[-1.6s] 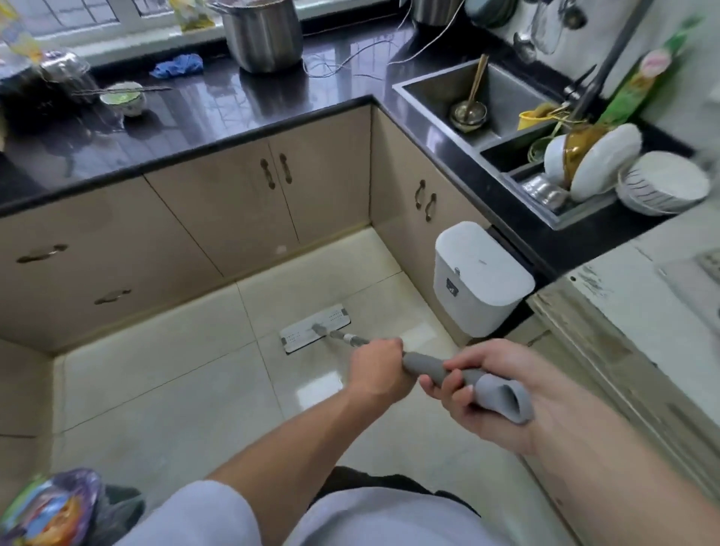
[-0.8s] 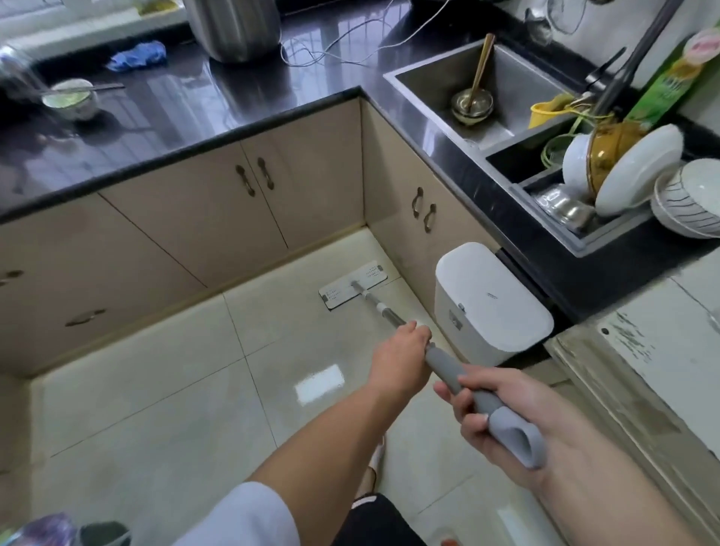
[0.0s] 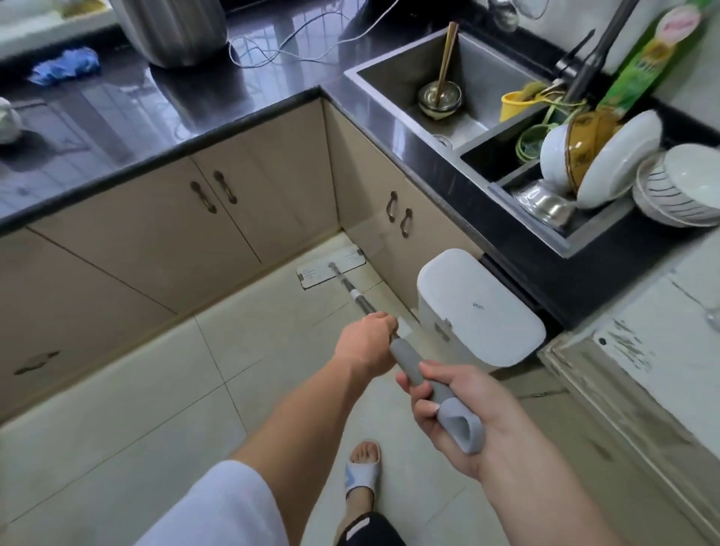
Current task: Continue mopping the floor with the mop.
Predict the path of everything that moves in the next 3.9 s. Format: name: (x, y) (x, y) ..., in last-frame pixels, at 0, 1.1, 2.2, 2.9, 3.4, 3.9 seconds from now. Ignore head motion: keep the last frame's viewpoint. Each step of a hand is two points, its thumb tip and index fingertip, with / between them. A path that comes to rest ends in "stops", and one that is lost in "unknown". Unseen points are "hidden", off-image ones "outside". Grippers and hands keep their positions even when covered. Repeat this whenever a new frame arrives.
flat mop with grey handle: (364, 305) (271, 426) outside outside outside hidden
left hand: (390, 342)/(393, 334) (316, 445)/(322, 428) outside outside outside outside
right hand: (413, 370)/(398, 368) (305, 528)/outside unknown

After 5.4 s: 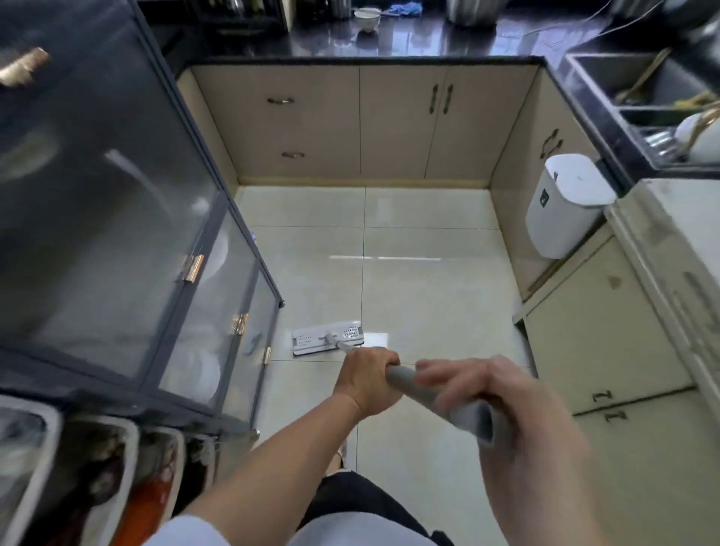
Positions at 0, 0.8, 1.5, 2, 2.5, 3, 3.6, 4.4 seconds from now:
flat mop with grey handle: (347, 349) (303, 281) (304, 429) (311, 537) (305, 358) (299, 320) outside (486, 282)
left hand: (402, 378)/(394, 379) (357, 303)/(350, 311) (349, 444)/(347, 450) (370, 491)/(367, 508) (366, 357)/(360, 367) (339, 347)/(346, 350) (562, 539)/(565, 527) (508, 319)/(516, 320)
right hand: (456, 361)/(433, 407) (365, 242)/(380, 284) (382, 492)/(418, 545) (448, 519)/outside (399, 344)/(424, 395) (381, 316)/(392, 359) outside (646, 271)/(648, 321)

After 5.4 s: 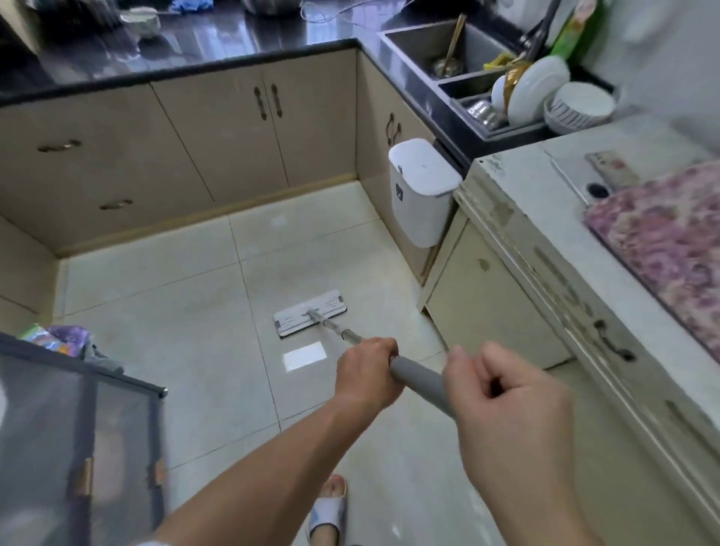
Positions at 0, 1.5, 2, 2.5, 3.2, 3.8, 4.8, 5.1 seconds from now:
flat mop with grey handle: (351, 337) (403, 168) (431, 142) (445, 175) (440, 260) outside outside hidden
left hand: (392, 368)/(394, 364) (422, 218)/(427, 218) (467, 208)/(462, 203) (465, 239)/(470, 236) (443, 304)/(444, 301) outside outside outside
right hand: (453, 349)/(493, 408) (450, 136)/(474, 143) (514, 22)/(552, 49) (548, 110)/(584, 135) (503, 290)/(531, 320) unknown

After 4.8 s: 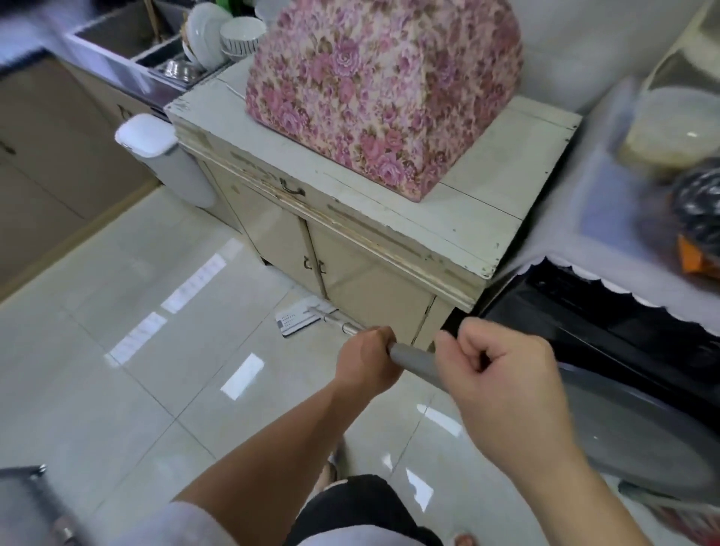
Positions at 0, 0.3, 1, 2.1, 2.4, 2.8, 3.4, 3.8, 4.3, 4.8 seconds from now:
flat mop with grey handle: (350, 330) (513, 481) (269, 384) outside outside outside outside outside hidden outside
left hand: (392, 353)/(393, 352) (568, 446)/(559, 431) (355, 378)/(352, 378) outside outside outside outside outside outside outside
right hand: (432, 340)/(492, 378) outside (372, 315)/(433, 361) outside unknown

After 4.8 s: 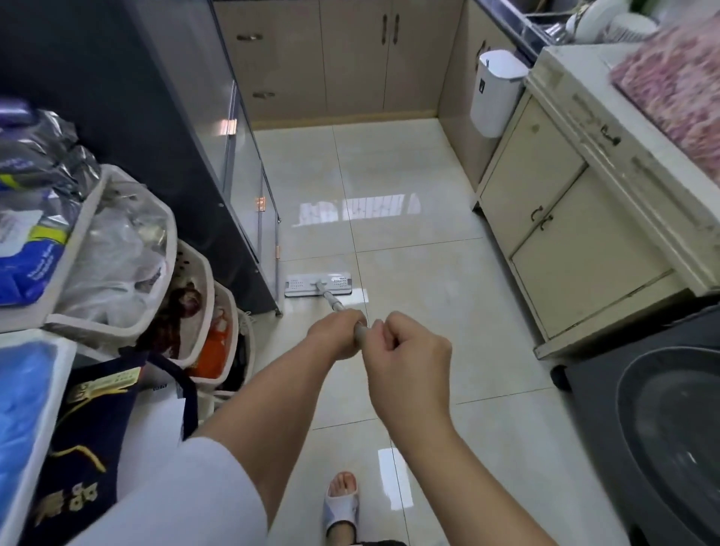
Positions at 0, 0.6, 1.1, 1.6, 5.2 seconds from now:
flat mop with grey handle: (338, 306) (390, 466) outside (251, 486) outside
left hand: (357, 334)/(362, 337) (426, 442)/(429, 449) outside (313, 462)/(313, 472) outside
right hand: (373, 324)/(374, 357) (559, 520)/outside outside outside unknown

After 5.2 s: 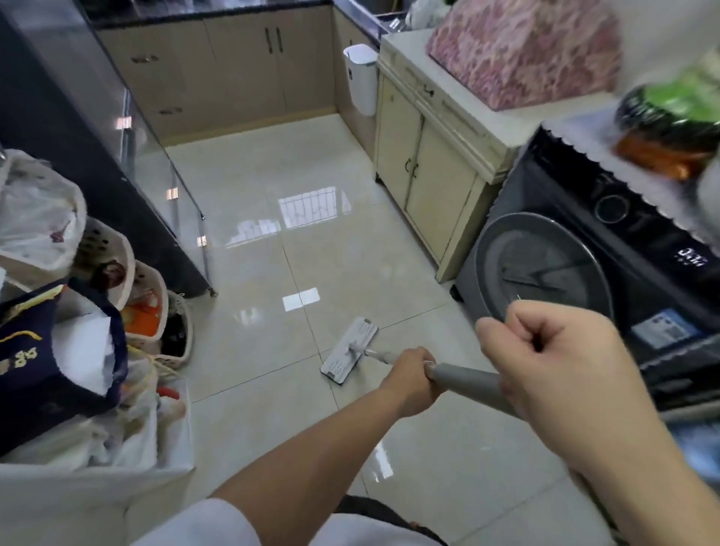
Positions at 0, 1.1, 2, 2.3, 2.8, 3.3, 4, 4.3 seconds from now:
flat mop with grey handle: (389, 358) (321, 171) (522, 249) (538, 236) (450, 165) (442, 163) (687, 341) outside
left hand: (433, 384)/(433, 377) (335, 210)/(338, 209) (548, 297)/(541, 297) (545, 284)/(547, 283) (454, 207)/(456, 206) (443, 208)/(444, 207) outside/(701, 375) outside
right hand: (476, 334)/(534, 363) (347, 152)/(356, 160) (678, 162)/(711, 187) (687, 158)/(714, 188) (511, 137)/(522, 148) (495, 153)/(503, 158) outside outside

